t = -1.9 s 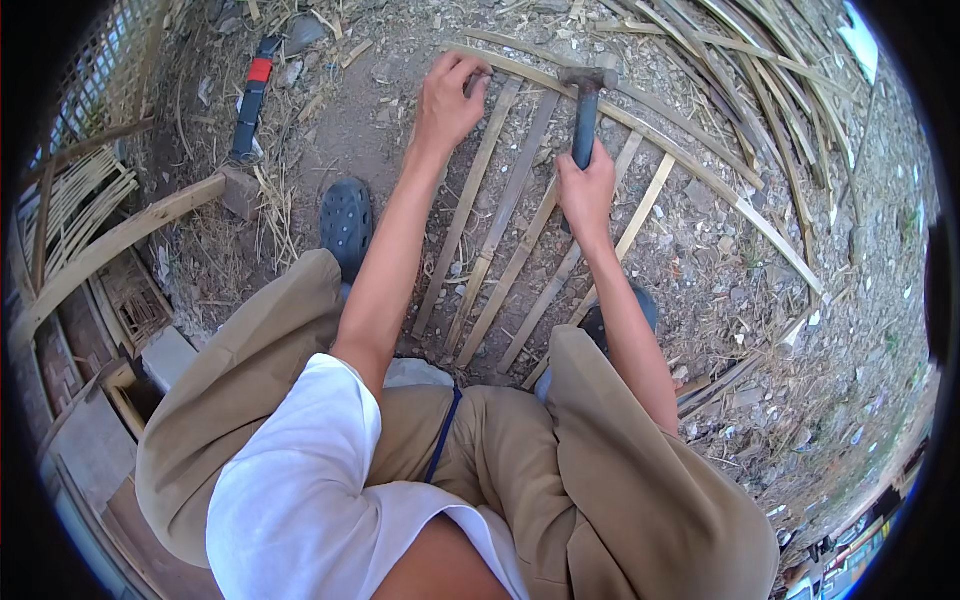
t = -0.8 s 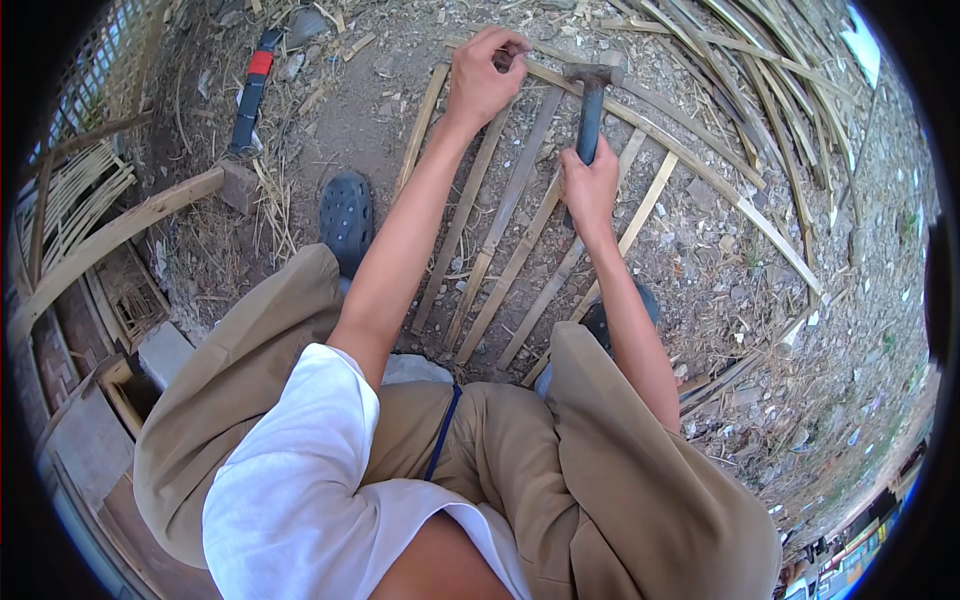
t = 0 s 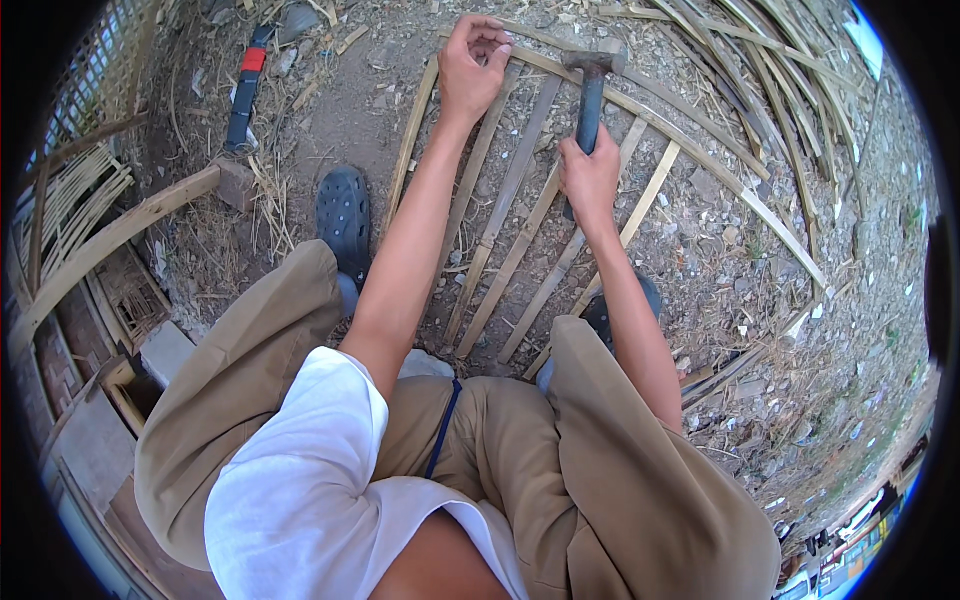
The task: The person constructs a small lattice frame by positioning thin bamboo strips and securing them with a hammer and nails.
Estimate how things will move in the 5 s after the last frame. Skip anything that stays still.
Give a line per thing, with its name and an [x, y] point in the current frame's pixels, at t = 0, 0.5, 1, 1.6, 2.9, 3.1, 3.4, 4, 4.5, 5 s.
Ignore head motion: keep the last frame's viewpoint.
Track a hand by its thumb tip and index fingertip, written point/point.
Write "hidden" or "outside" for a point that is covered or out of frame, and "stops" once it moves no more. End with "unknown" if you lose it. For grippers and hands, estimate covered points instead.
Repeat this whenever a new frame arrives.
hammer with dark blue-grey handle: [590, 106] [589, 107] [589, 106] [591, 105] [588, 106] [579, 107] [573, 112] [550, 99] [551, 98] [560, 100]
left hand: [506, 49]/[500, 27] [512, 46]/[503, 30] [517, 51]/[509, 40] [522, 51]/[506, 41] [526, 52]/[508, 42] [526, 54]/[503, 48] [525, 60]/[503, 55] [518, 69]/[496, 54] [525, 63]/[497, 54] [523, 61]/[496, 57]
right hand: [563, 141]/[571, 147] [561, 141]/[569, 147] [562, 141]/[570, 146] [564, 139]/[572, 145] [565, 141]/[573, 145] [564, 143]/[572, 144] [560, 148]/[572, 146] [555, 135]/[565, 126] stops

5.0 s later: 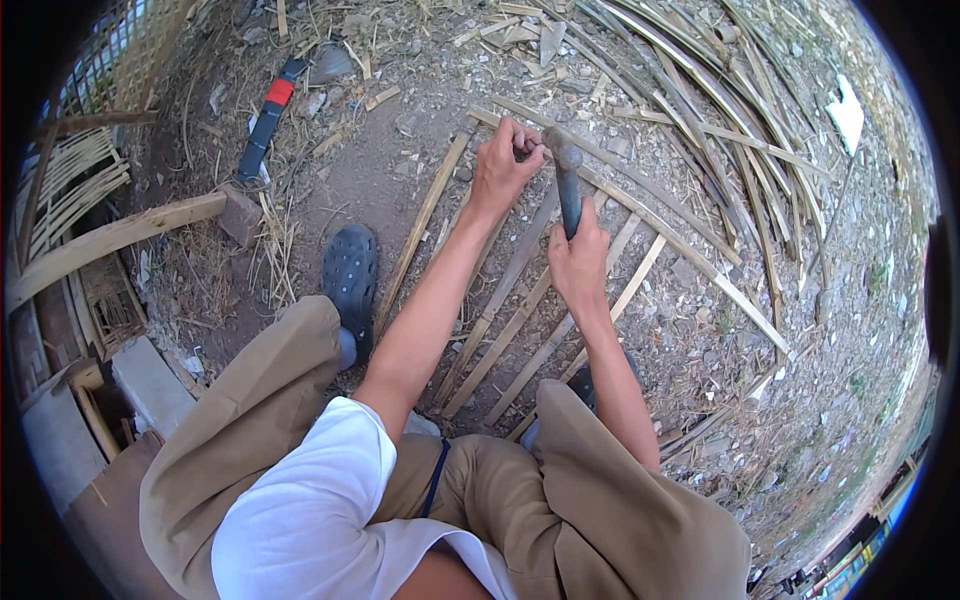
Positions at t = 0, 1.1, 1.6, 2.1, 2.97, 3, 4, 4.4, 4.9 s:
left hand: [539, 149]/[517, 143] [539, 147]/[519, 144] [538, 150]/[516, 145] [539, 149]/[516, 143] [542, 145]/[520, 145] [542, 144]/[521, 144] [538, 145]/[522, 137] [539, 139]/[531, 124] [522, 136]/[525, 128]
right hand: [560, 226]/[571, 217] [564, 220]/[578, 210] [558, 229]/[571, 220] [557, 224]/[570, 214] [566, 221]/[580, 208] [565, 220]/[578, 206] [568, 217]/[581, 205] [578, 218]/[590, 214] [561, 200]/[580, 208]

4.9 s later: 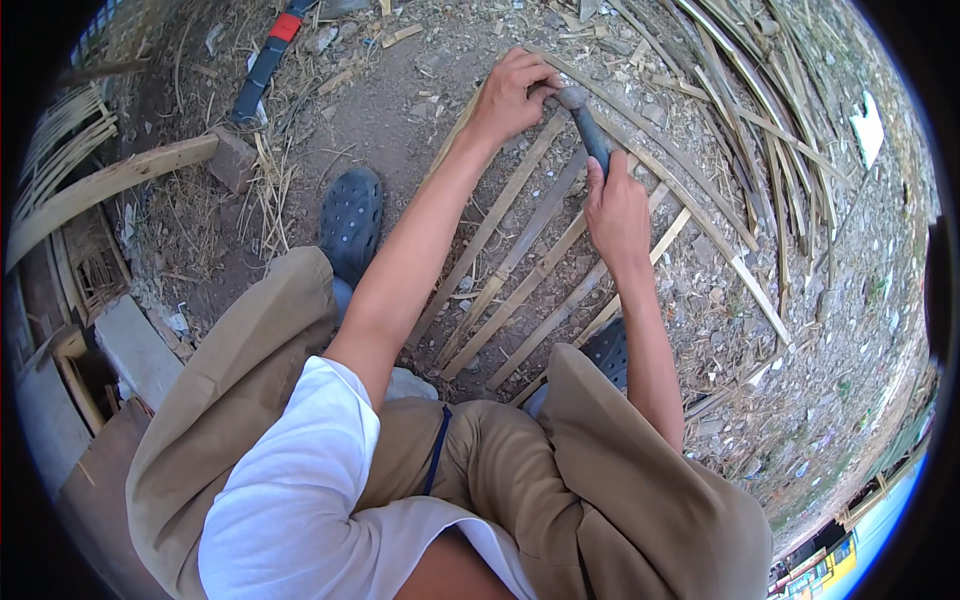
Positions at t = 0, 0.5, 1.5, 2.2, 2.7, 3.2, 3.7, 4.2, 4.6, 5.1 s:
hammer with dark blue-grey handle: [591, 135] [566, 134] [568, 140] [562, 140] [568, 136] [561, 131] [565, 133] [616, 123] [654, 73] [631, 178]
left hand: [549, 89]/[554, 81] [543, 85]/[540, 70] [530, 83]/[532, 71] [530, 85]/[531, 74] [531, 84]/[530, 72] [524, 81]/[526, 72] [529, 84]/[529, 74] [538, 92]/[534, 78] [557, 102]/[546, 78] [567, 110]/[552, 87]
right hand: [589, 159]/[607, 170] [568, 166]/[591, 174] [564, 167]/[580, 177] [556, 170]/[574, 180] [560, 161]/[578, 174] [556, 160]/[570, 175] [558, 163]/[572, 176] [602, 148]/[601, 168] [644, 92]/[660, 123] [644, 203]/[665, 197]

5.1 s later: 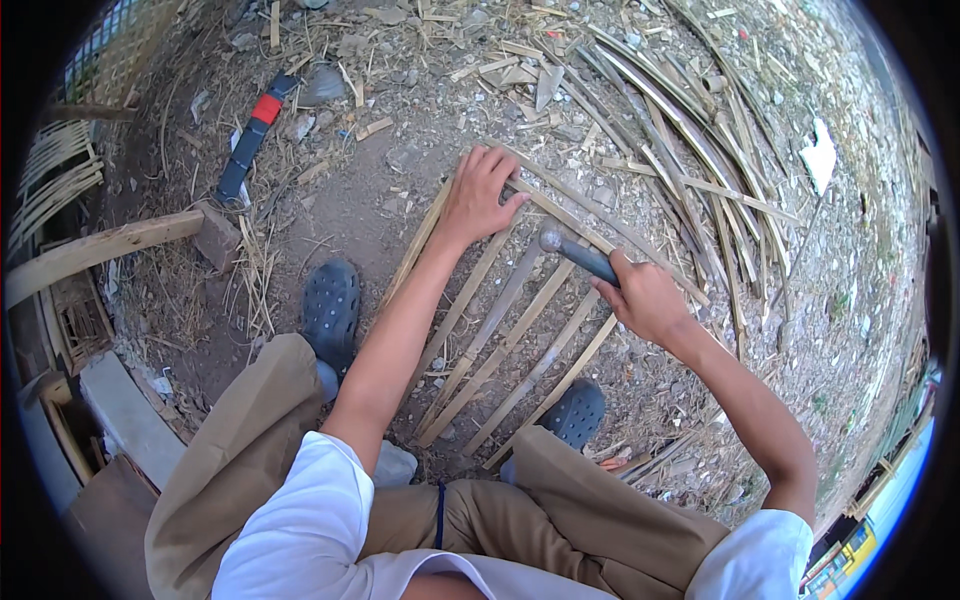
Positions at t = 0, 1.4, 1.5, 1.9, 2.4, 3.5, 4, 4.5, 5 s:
hammer with dark blue-grey handle: [585, 259] [580, 213] [581, 219] [575, 212] [578, 222] [565, 212] [572, 212] [583, 207] [565, 212]
left hand: [526, 198]/[513, 178] [507, 176]/[510, 167] [507, 176]/[510, 166] [509, 174]/[511, 166] [500, 173]/[504, 166] [491, 177]/[498, 173] stops
right hand: [597, 282]/[617, 273] [576, 234]/[599, 234] [575, 236]/[598, 236] [577, 234]/[600, 232] [575, 235]/[600, 230] [568, 235]/[594, 230] [581, 232]/[605, 227] [578, 227]/[603, 224] [575, 235]/[599, 228]

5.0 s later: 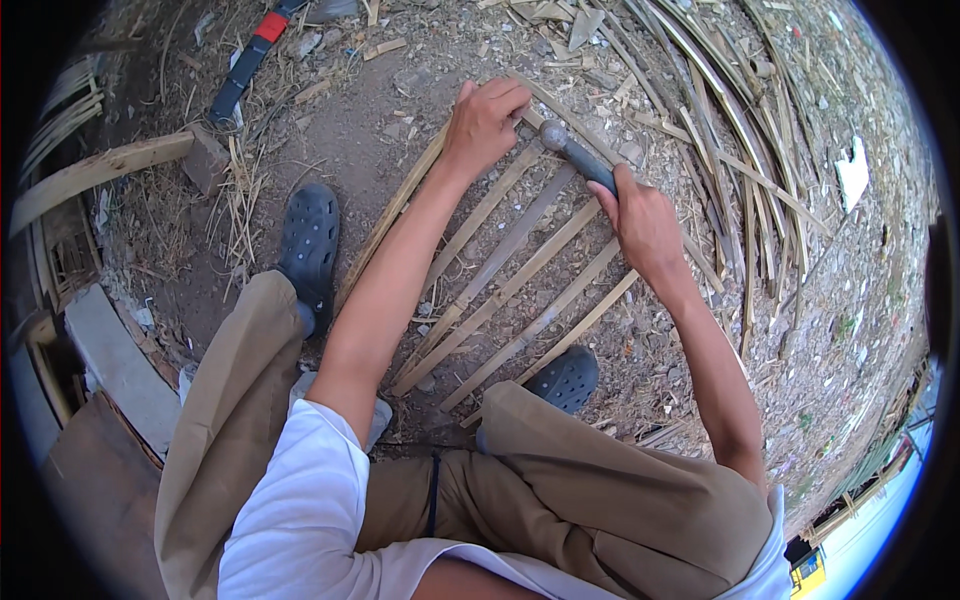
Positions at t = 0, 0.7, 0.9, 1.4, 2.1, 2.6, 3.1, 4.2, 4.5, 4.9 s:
hammer with dark blue-grey handle: [585, 162] [599, 161] [584, 156] [587, 156] [587, 149] [574, 154] [574, 156] [595, 213] [621, 275] [629, 323]
left hand: [507, 111]/[517, 107] [503, 110]/[513, 106] [504, 111]/[516, 108] [510, 110]/[524, 104] [503, 112]/[520, 102] [502, 113]/[520, 105] [499, 111]/[516, 105] [540, 153]/[558, 134] [543, 146]/[569, 138] [586, 183]/[606, 183]
right hand: [593, 188]/[620, 186] [595, 180]/[622, 182] [590, 181]/[621, 182] [590, 179]/[620, 180] [586, 176]/[616, 182] [582, 179]/[611, 181] [578, 183]/[605, 190] [596, 239]/[608, 255] [616, 296]/[618, 314] [620, 337]/[601, 354]

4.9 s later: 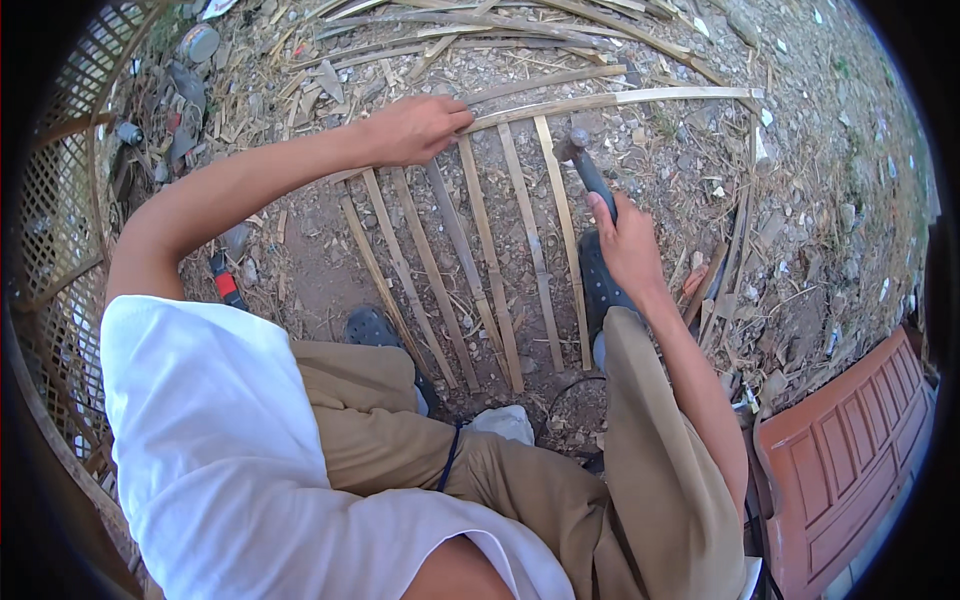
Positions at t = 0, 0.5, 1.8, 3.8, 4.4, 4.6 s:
hammer with dark blue-grey handle: [593, 177] [586, 194] [590, 203] [452, 92] [525, 176] [498, 164]
left hand: [450, 143]/[460, 126] [528, 164]/[527, 156] [508, 143]/[503, 139] [418, 139]/[421, 124] [412, 113]/[421, 106] [414, 121]/[419, 111]
right hand: [593, 195]/[606, 219] [584, 205]/[593, 228] [587, 213]/[592, 241] [447, 128]/[473, 123] [493, 197]/[511, 208] [475, 187]/[490, 202]

